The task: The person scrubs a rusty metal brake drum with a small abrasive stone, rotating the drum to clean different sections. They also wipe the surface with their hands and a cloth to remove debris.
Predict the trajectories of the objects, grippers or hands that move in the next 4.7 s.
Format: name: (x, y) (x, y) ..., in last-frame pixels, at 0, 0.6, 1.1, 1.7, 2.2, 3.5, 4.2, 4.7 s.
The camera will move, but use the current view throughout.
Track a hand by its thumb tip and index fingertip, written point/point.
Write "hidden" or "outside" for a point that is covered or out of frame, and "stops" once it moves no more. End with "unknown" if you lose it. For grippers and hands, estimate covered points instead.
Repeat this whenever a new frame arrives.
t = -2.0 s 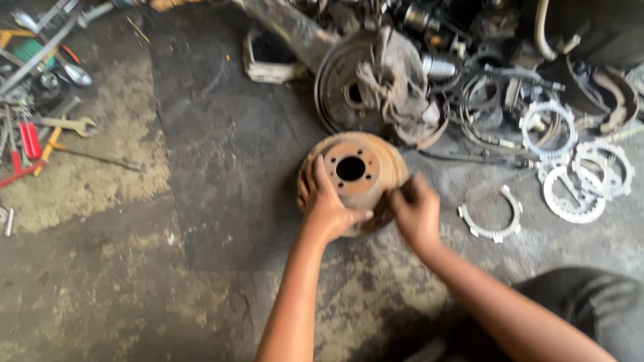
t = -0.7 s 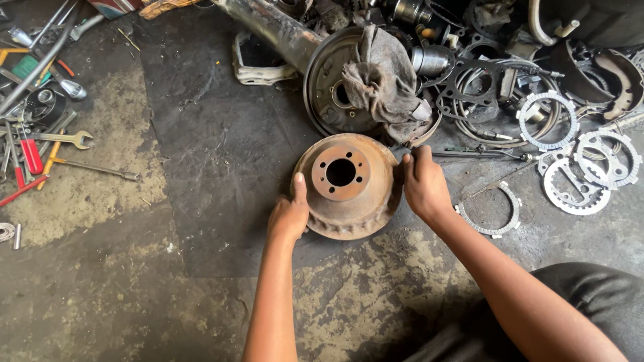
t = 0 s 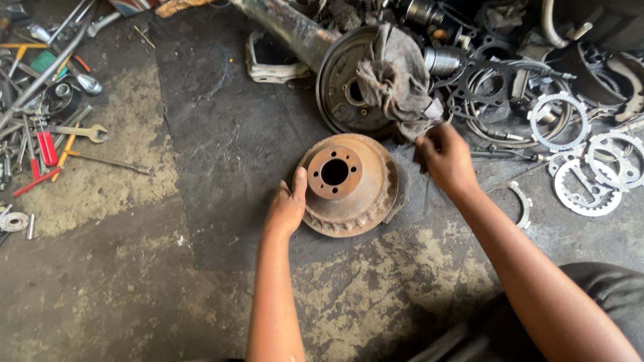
rusty metal brake drum: (344, 184) (355, 184) (357, 182) (352, 178) (352, 184) (355, 181) (354, 182) (353, 176)
small dark abrasive stone: (422, 152) (415, 143) (399, 159) (397, 178) (402, 182) (396, 188) (402, 175) (397, 186)
left hand: (303, 167)/(280, 179) (301, 171)/(301, 203) (369, 206)/(309, 157) (368, 201)/(304, 153) (366, 204)/(309, 162) (369, 205)/(308, 160) (368, 206)/(306, 158) (367, 198)/(305, 150)
right hand: (419, 138)/(425, 142) (415, 140)/(415, 135) (398, 163)/(411, 159) (396, 174)/(405, 172) (397, 177)/(407, 178) (399, 187)/(405, 190) (396, 178)/(402, 176) (390, 178)/(402, 180)

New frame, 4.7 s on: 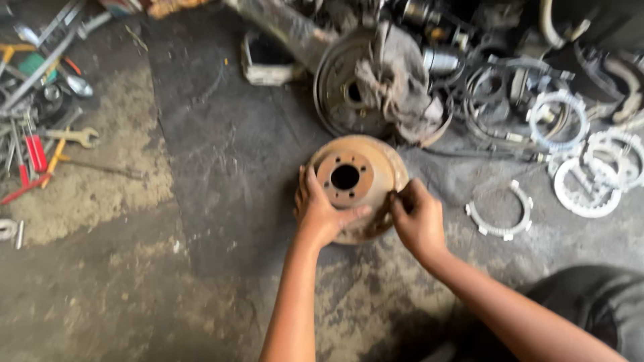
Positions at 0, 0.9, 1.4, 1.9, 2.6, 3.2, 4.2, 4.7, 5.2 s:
small dark abrasive stone: (399, 198) (400, 198) (403, 180) (396, 203) (408, 187) (406, 191) (397, 179) (397, 196) (400, 164)
right hand: (392, 190)/(404, 192) (396, 192)/(408, 195) (396, 184)/(410, 187) (393, 192)/(404, 194) (399, 189)/(412, 192) (399, 189)/(408, 191) (391, 184)/(405, 186) (392, 192)/(406, 195) (395, 168)/(403, 171)

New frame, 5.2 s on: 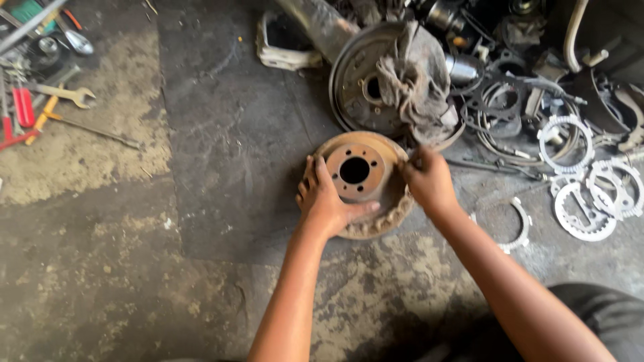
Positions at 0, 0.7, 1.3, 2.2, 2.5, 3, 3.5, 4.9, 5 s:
small dark abrasive stone: (406, 161) (402, 181) (396, 153) (400, 159) (392, 171) (379, 191) (399, 152) (408, 160) (404, 168)
left hand: (377, 206)/(315, 152) (375, 205)/(316, 151) (376, 206)/(320, 152) (376, 204)/(321, 154) (380, 215)/(319, 149) (363, 220)/(321, 151) (364, 214)/(319, 149) stops
right hand: (401, 164)/(409, 168) (395, 171)/(405, 170) (392, 153)/(403, 151) (400, 159)/(408, 158) (394, 189)/(400, 182) (380, 197)/(385, 189) (397, 152)/(404, 151) (405, 156)/(411, 157) (404, 165)/(411, 166)

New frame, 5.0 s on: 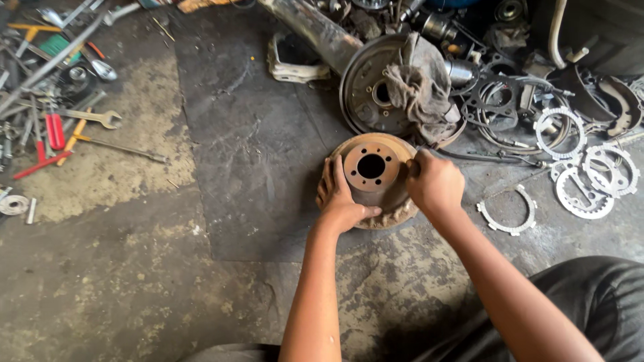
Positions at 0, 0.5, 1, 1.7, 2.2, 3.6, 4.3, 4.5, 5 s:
rusty metal brake drum: (376, 180) (376, 181) (376, 178) (375, 181) (370, 175) (375, 183) (395, 182) (393, 186) (388, 186)
small dark abrasive stone: (412, 165) (408, 166) (413, 154) (412, 175) (404, 175) (430, 173) (450, 163) (446, 165) (444, 165)
left hand: (380, 210)/(332, 152) (378, 213)/(332, 155) (380, 209)/(332, 155) (376, 213)/(331, 156) (376, 207)/(329, 150) (323, 160)/(324, 167) (341, 172)/(338, 171) (342, 176)/(338, 172) (339, 183)/(341, 182)
right hand: (411, 162)/(417, 163) (407, 164)/(412, 160) (409, 152)/(412, 153) (407, 168)/(413, 170) (401, 175)/(403, 175) (438, 158)/(434, 166) (458, 148)/(452, 158) stops

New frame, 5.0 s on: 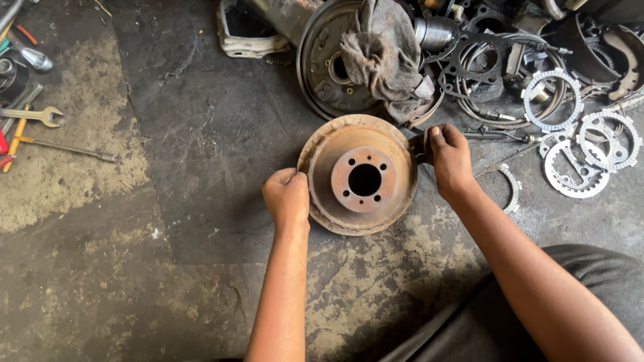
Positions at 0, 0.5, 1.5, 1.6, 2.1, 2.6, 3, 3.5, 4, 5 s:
small dark abrasive stone: (422, 147) (427, 143) (397, 188) (403, 174) (407, 176) (407, 167) (406, 171) (402, 185) stops
left hand: (300, 176)/(304, 174) (300, 184)/(277, 155) (373, 203)/(335, 133) (371, 204)/(335, 135) (373, 200)/(338, 131) (373, 199)/(337, 131) (373, 196)/(336, 129) (373, 195)/(340, 132) (374, 193)/(339, 126) (371, 196)/(332, 129)
right hand: (434, 128)/(425, 137) (430, 123)/(423, 129) (398, 181)/(400, 183) (399, 172)/(401, 178) (402, 170)/(406, 174) (402, 172)/(409, 176) (401, 171)/(407, 172) (396, 181)/(404, 183) (398, 177)/(407, 181) (393, 181)/(401, 183)

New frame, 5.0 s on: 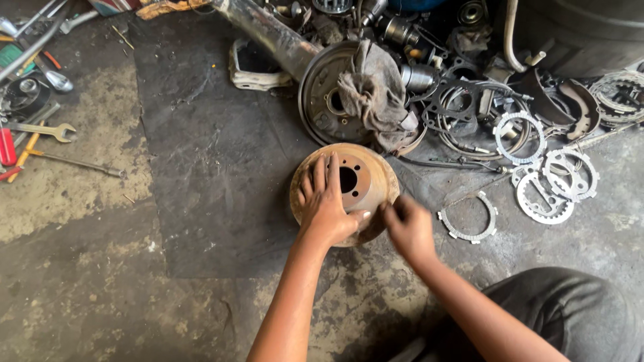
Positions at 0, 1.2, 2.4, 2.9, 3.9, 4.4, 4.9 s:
rusty metal brake drum: (345, 193) (345, 188) (343, 188) (348, 193) (346, 195) (356, 202) (353, 200)
small dark abrasive stone: (390, 208) (389, 207) (391, 198) (413, 188) (400, 185) (404, 173) (402, 163)
left hand: (365, 215)/(331, 152) (367, 208)/(333, 147) (365, 210)/(331, 149) (371, 206)/(326, 141) (287, 171)/(289, 212) (287, 193)/(310, 237) (291, 201)/(312, 242)
right hand: (385, 201)/(392, 204) (383, 203)/(391, 202) (383, 203)/(387, 201) (416, 175)/(417, 186) (400, 175)/(401, 186) (407, 163)/(399, 167) (407, 151)/(394, 156)

